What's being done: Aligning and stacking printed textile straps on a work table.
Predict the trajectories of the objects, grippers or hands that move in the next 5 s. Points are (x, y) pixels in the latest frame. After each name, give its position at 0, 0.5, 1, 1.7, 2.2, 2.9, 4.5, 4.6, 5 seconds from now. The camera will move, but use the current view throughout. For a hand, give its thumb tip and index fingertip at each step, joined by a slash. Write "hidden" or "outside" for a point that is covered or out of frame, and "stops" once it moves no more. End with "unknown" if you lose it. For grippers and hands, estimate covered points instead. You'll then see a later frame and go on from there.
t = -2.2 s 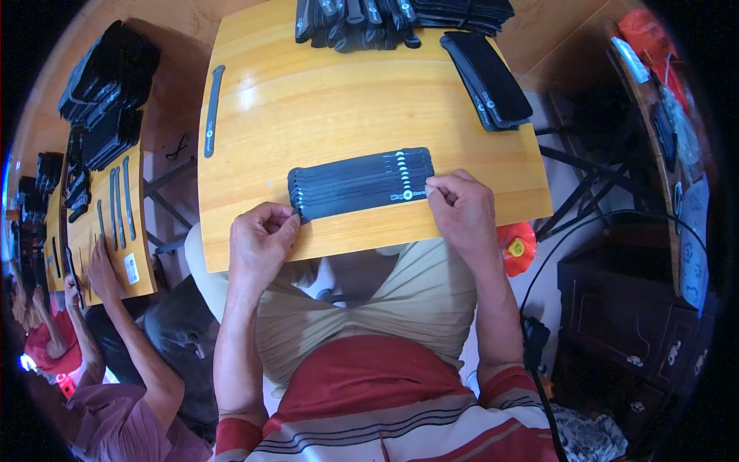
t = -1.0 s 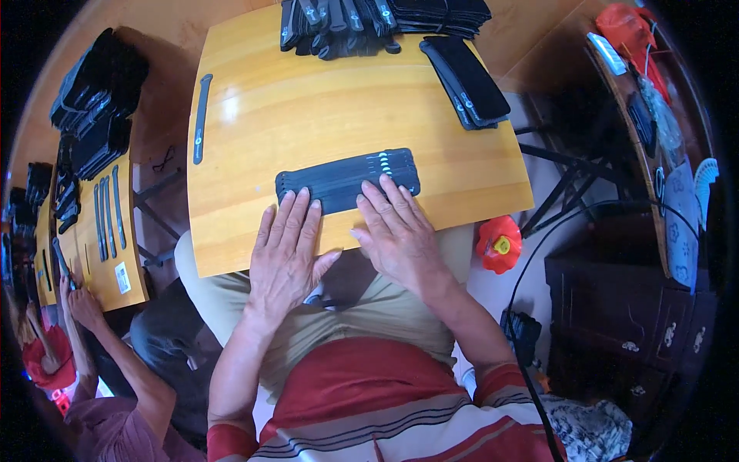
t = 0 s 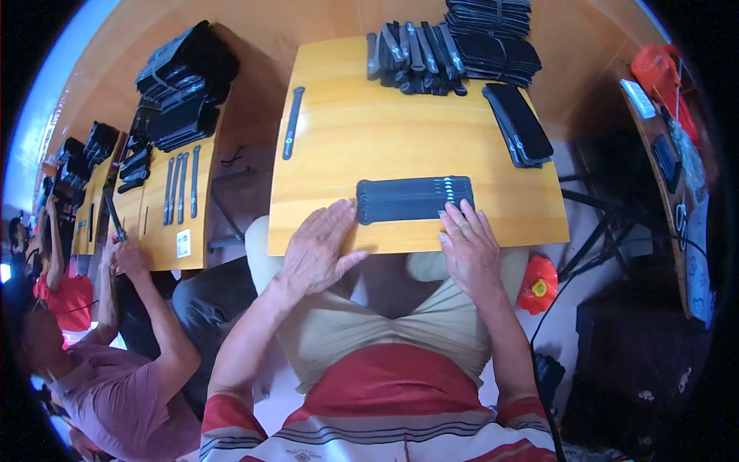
black strap with printed logo: (292, 122) (293, 121) (287, 154) (306, 299) (385, 271) (415, 222) stops
left hand: (361, 248)/(348, 204) (291, 157)/(283, 151) (268, 197)/(265, 198) (332, 306)/(330, 273) (333, 265)/(336, 258) (358, 222)/(357, 219) (352, 225)/(349, 223) stops
right hand: (442, 236)/(445, 215) (442, 234)/(444, 213) (439, 237)/(441, 217) (361, 304)/(355, 298) (445, 275)/(438, 269) (475, 227)/(474, 219) (473, 220)/(472, 213) stops

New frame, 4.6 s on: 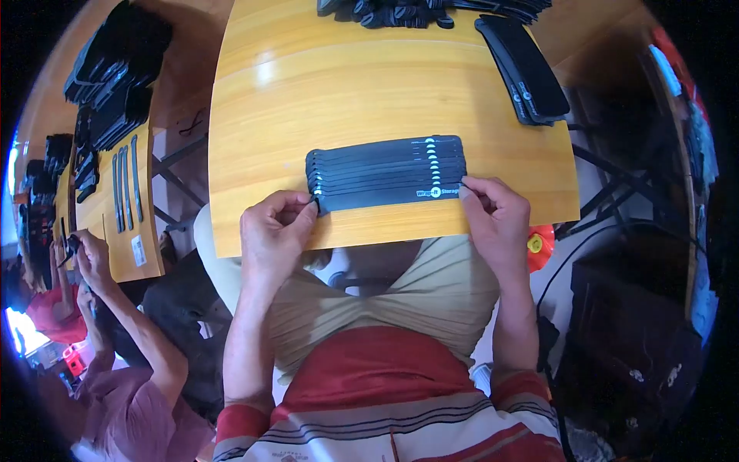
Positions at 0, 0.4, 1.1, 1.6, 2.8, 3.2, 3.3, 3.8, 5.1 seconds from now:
left hand: (310, 206)/(308, 202) (311, 207)/(308, 203) (312, 206)/(309, 205) (314, 204)/(311, 205) (312, 206)/(308, 203) (311, 207)/(307, 204) (309, 208)/(307, 205) (307, 208)/(306, 205) (337, 221)/(341, 188)
right hand: (465, 192)/(465, 181) (467, 190)/(464, 182) (468, 188)/(465, 180) (467, 189)/(465, 181) (465, 188)/(463, 182) (466, 189)/(465, 183) (465, 191)/(462, 184) (465, 192)/(461, 185) (401, 214)/(406, 196)

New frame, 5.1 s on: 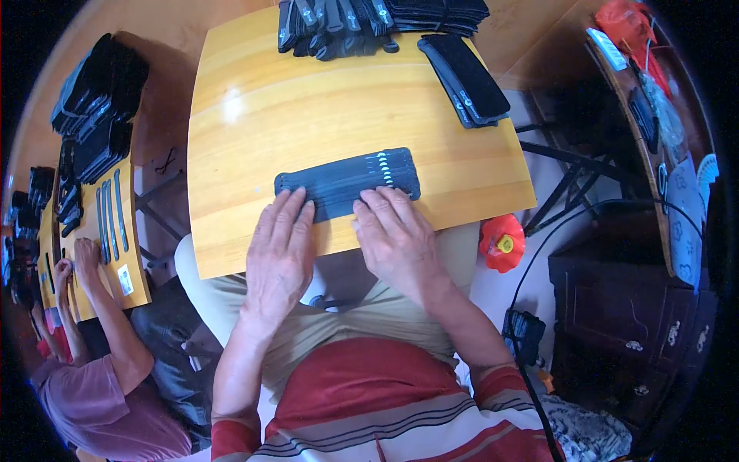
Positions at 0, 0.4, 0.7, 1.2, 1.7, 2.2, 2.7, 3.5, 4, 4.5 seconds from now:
sheet of overlapping black straps: (346, 185) (346, 185) (346, 185) (346, 185) (346, 185) (346, 185) (346, 183) (345, 183) (350, 183) (421, 106)
left hand: (305, 236)/(306, 204) (320, 244)/(311, 209) (322, 245)/(314, 210) (322, 250)/(311, 208) (306, 254)/(287, 211) (306, 251)/(282, 215) (304, 220)/(285, 200) (295, 191)/(294, 189) (283, 180)/(283, 186) (279, 196)/(275, 187)
right hand: (362, 223)/(364, 206) (361, 234)/(364, 212) (368, 233)/(370, 211) (365, 231)/(369, 187) (380, 214)/(389, 173) (380, 210)/(389, 175) (387, 199)/(391, 176) (315, 227)/(323, 193) (308, 197)/(315, 194) (432, 52)/(439, 81)

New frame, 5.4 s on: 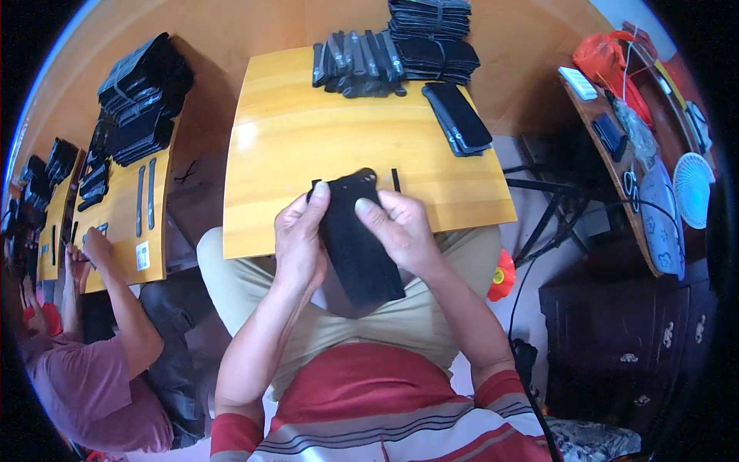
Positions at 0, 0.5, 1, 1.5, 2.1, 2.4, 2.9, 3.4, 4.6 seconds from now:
sheet of overlapping black straps: (358, 240) (359, 234) (419, 141) (456, 105) (453, 114) (452, 116) (455, 115) (453, 112) (465, 118)
left hand: (321, 185)/(342, 185) (313, 181)/(339, 180) (325, 185)/(324, 176) (347, 209)/(340, 194) (350, 215)/(343, 200) (349, 217)/(343, 202) (350, 219)/(347, 205) (345, 216)/(343, 206) (342, 210)/(339, 201)
right hand: (358, 203)/(355, 218) (386, 243)/(351, 214) (407, 182)/(422, 143) (448, 119)/(459, 95) (445, 126)/(454, 105) (443, 129)/(452, 108) (443, 131)/(454, 109) (439, 130)/(449, 107) (585, 132)/(590, 126)

